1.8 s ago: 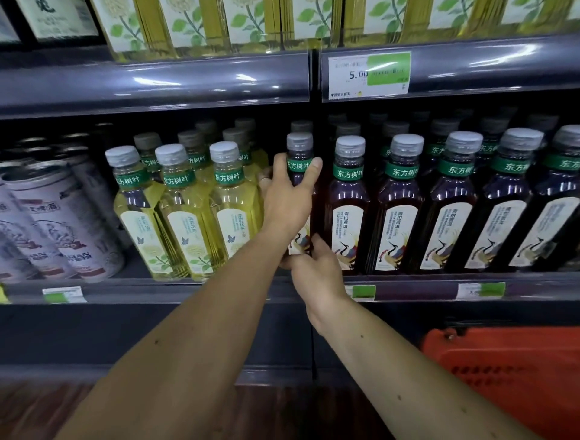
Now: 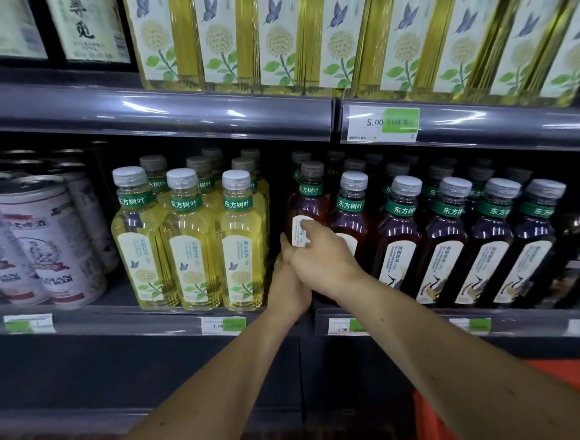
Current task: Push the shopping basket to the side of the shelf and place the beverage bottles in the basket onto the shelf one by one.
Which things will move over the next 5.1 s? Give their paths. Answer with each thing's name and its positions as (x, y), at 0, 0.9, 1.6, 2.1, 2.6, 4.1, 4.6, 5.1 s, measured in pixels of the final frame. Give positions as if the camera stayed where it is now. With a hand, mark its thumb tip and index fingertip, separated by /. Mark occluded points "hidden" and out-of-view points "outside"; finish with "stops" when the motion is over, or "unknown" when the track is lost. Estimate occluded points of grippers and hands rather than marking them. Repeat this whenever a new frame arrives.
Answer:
dark tea bottle with green neck band: (306, 222) (311, 227) (311, 229) (310, 231) (308, 224) (307, 248) stops
left hand: (303, 276)/(300, 255) (346, 285)/(325, 269) (350, 300)/(331, 278) (306, 280)/(312, 262) (315, 273)/(281, 234) (294, 162)/(307, 165) unknown
right hand: (284, 247)/(298, 221) (303, 176)/(317, 154) (310, 168)/(323, 154) (301, 170)/(313, 161) (301, 178)/(302, 162) (307, 213)/(316, 171) (285, 239)/(317, 170) (286, 240)/(318, 169)

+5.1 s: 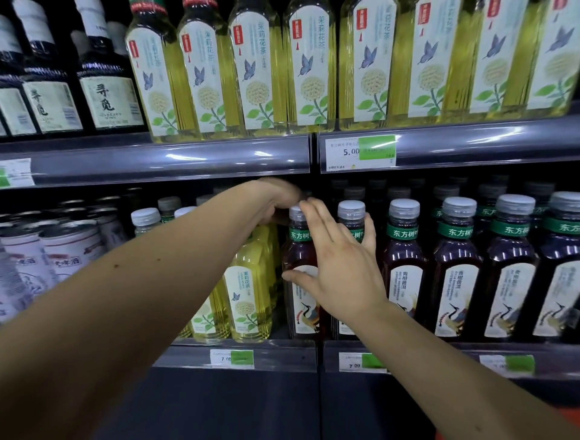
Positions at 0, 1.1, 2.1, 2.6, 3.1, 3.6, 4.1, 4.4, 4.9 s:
left hand: (307, 197)/(307, 208) (300, 200)/(300, 206) (276, 234)/(313, 244) (335, 257)/(300, 220) (375, 267)/(337, 214) (374, 264)/(334, 219) (373, 264)/(333, 218) (375, 262)/(332, 218) (373, 269)/(334, 221)
right hand: (281, 269)/(307, 199) (281, 268)/(307, 199) (308, 244)/(316, 198) (381, 221)/(371, 199) (352, 198)/(357, 191) (345, 204)/(346, 187) (347, 202)/(345, 187) (345, 204)/(342, 191) (405, 197)/(411, 193)

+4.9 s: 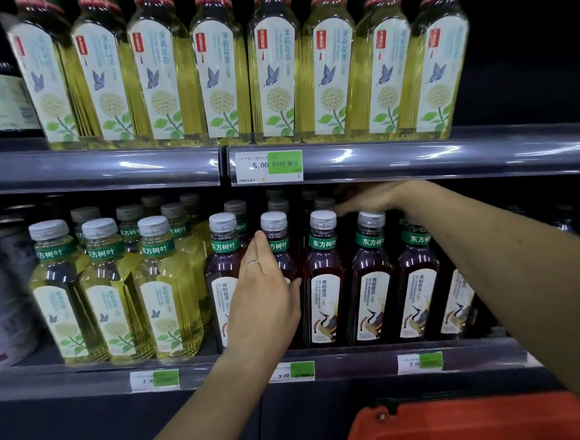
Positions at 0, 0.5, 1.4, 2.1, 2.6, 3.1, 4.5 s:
left hand: (295, 278)/(257, 232) (295, 279)/(257, 235) (296, 287)/(261, 236) (397, 247)/(349, 224) (395, 246)/(351, 229) (398, 248)/(349, 225) (490, 263)/(470, 225)
right hand: (328, 208)/(339, 203) (308, 214)/(317, 211) (372, 196)/(383, 200) (355, 213)/(347, 210) (347, 207)/(346, 202) (386, 184)/(380, 182) (445, 194)/(436, 185)

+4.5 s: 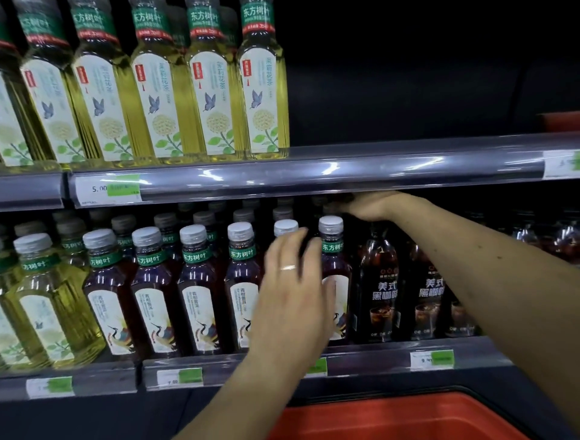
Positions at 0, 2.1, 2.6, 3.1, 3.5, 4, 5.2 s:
left hand: (327, 275)/(311, 239) (342, 270)/(338, 222) unknown

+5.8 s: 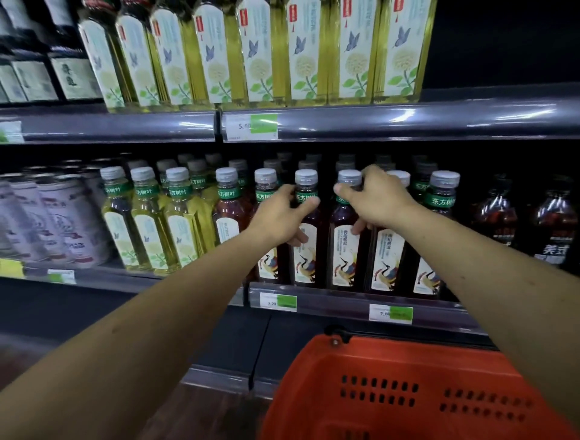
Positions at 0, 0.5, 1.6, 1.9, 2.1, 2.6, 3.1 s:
left hand: (316, 195)/(294, 183) (260, 181)/(265, 180) (246, 214)/(234, 199) (252, 183)/(247, 183) (251, 188)/(246, 186) (239, 181)/(236, 190) (204, 199)/(245, 213)
right hand: (337, 185)/(358, 185) (320, 186)/(343, 159) (252, 199)/(272, 195) (244, 191)/(272, 177) (245, 194)/(261, 187) (250, 204)/(260, 199) (253, 211)/(265, 207)

